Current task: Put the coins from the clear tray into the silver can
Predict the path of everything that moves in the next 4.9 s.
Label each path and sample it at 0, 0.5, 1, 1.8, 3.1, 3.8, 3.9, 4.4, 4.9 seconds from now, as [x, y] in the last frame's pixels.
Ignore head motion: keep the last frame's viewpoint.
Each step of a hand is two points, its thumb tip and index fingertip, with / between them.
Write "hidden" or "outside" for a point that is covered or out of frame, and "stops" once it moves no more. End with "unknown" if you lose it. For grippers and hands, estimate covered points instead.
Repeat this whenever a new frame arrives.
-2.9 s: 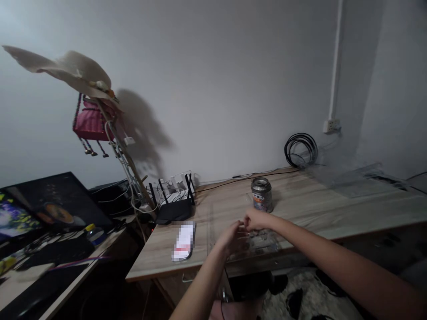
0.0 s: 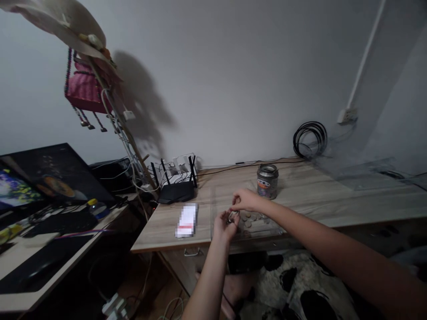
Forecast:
handful of coins: [230, 219] [226, 219] [225, 195] [231, 190] stops
coin: hidden hidden hidden hidden [238, 186] [249, 169] [264, 163] hidden hidden
left hand: [228, 212]/[229, 209] [230, 213]/[230, 207] [228, 191]/[231, 189] [235, 184]/[236, 187] [238, 182]/[239, 189] [235, 184]/[240, 188] [235, 186]/[240, 188] [238, 185]/[239, 184] [238, 184]/[242, 188]
right hand: [233, 208]/[236, 205] [251, 235]/[247, 233] [244, 218]/[240, 218] [246, 173]/[244, 174] [245, 176]/[242, 175] [253, 171]/[251, 172] [266, 164]/[264, 165] [268, 163]/[267, 162] [243, 178]/[240, 180]

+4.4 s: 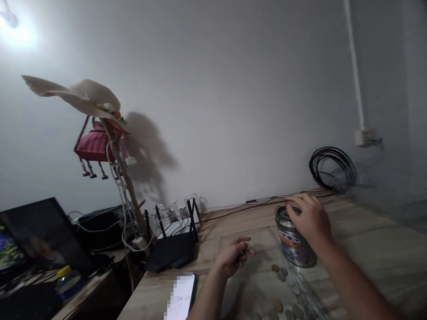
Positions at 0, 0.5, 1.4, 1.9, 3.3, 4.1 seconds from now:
left hand: [248, 244]/[250, 239] [248, 241]/[255, 247] [240, 239]/[246, 241] [244, 249]/[250, 243] [246, 248]/[247, 241] [248, 241]/[250, 236]
right hand: [286, 208]/[283, 205] [253, 232]/[250, 234] [247, 253]/[242, 250] [282, 209]/[281, 207] [288, 210]/[289, 212] [246, 246]/[243, 246]

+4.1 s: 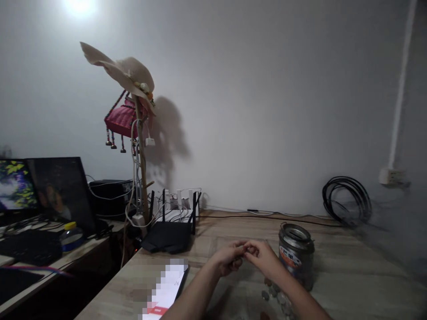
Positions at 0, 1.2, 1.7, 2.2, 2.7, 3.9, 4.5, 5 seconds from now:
coin: hidden hidden hidden hidden hidden hidden [241, 251] [254, 250]
left hand: [248, 247]/[251, 243] [240, 235]/[252, 255] [239, 236]/[252, 251] [237, 236]/[249, 247] [238, 235]/[249, 245] [243, 245]/[248, 247] [234, 232]/[249, 242] [237, 231]/[257, 246]
right hand: [245, 252]/[241, 251] [245, 257]/[240, 259] [299, 230]/[296, 229] [294, 226]/[291, 221] [242, 262]/[236, 260] [296, 229]/[296, 231] [273, 231]/[269, 226] [255, 256]/[251, 255]

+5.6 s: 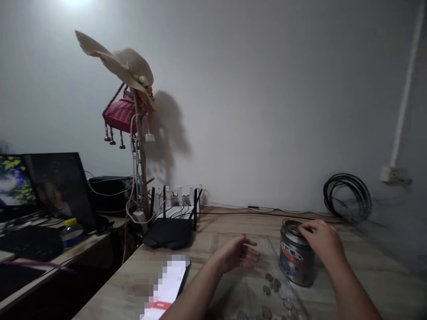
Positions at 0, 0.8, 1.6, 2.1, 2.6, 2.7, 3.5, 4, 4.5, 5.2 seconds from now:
small bunch of coins: hidden hidden hidden outside [232, 240] [233, 244] [239, 242] [238, 255] [237, 250] hidden
left hand: [244, 234]/[256, 246] [227, 229]/[234, 232] [233, 235]/[238, 238] [234, 237]/[240, 240] [236, 234]/[241, 238] [237, 235]/[241, 237] [242, 236]/[246, 245] [245, 237]/[246, 250] [240, 236]/[248, 243] [237, 228]/[253, 238]
right hand: [300, 226]/[302, 229] outside/[211, 304] outside outside [232, 248]/[227, 250] [232, 243]/[229, 247] [296, 222]/[294, 221] [247, 240]/[245, 240] [300, 225]/[297, 225] [248, 242]/[246, 244]

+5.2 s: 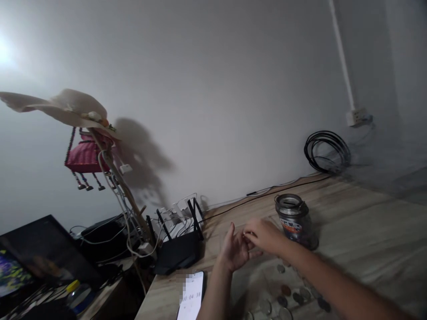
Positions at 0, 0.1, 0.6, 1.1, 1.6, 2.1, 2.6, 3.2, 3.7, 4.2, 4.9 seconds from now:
left hand: [233, 223]/[251, 227] [232, 222]/[250, 225] [236, 224]/[248, 229] [234, 227]/[244, 229] [235, 229]/[243, 230] [238, 230]/[245, 230] [240, 231]/[246, 231] [241, 233]/[247, 232] [241, 233]/[247, 232] [244, 233]/[250, 235] [236, 230]/[236, 237]
right hand: [247, 232]/[247, 234] [256, 213]/[254, 216] [284, 198]/[283, 199] [259, 220]/[256, 220] outside/[266, 315] outside/[274, 319] outside outside outside outside outside/[268, 311]

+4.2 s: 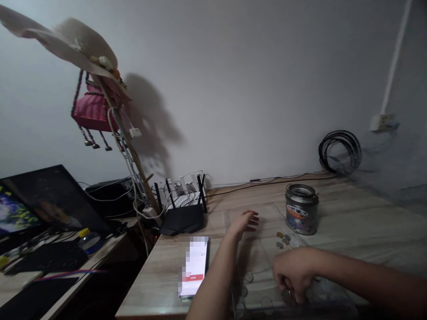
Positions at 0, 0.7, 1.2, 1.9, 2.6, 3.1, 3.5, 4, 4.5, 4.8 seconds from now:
handful of coins: hidden hidden hidden hidden [250, 279] [255, 271] stops
left hand: [254, 213]/[258, 215] [246, 209]/[246, 215] [256, 282]/[251, 264] [267, 258]/[258, 266] [244, 265]/[246, 261] [250, 257]/[252, 253] stops
right hand: [305, 306]/[289, 300] [281, 288]/[270, 275] [294, 306]/[279, 306] [297, 251]/[295, 244] [315, 297]/[312, 297] [313, 296]/[287, 269] [317, 289]/[318, 288] [309, 282]/[309, 283] [309, 290]/[297, 277] [313, 299]/[312, 299]

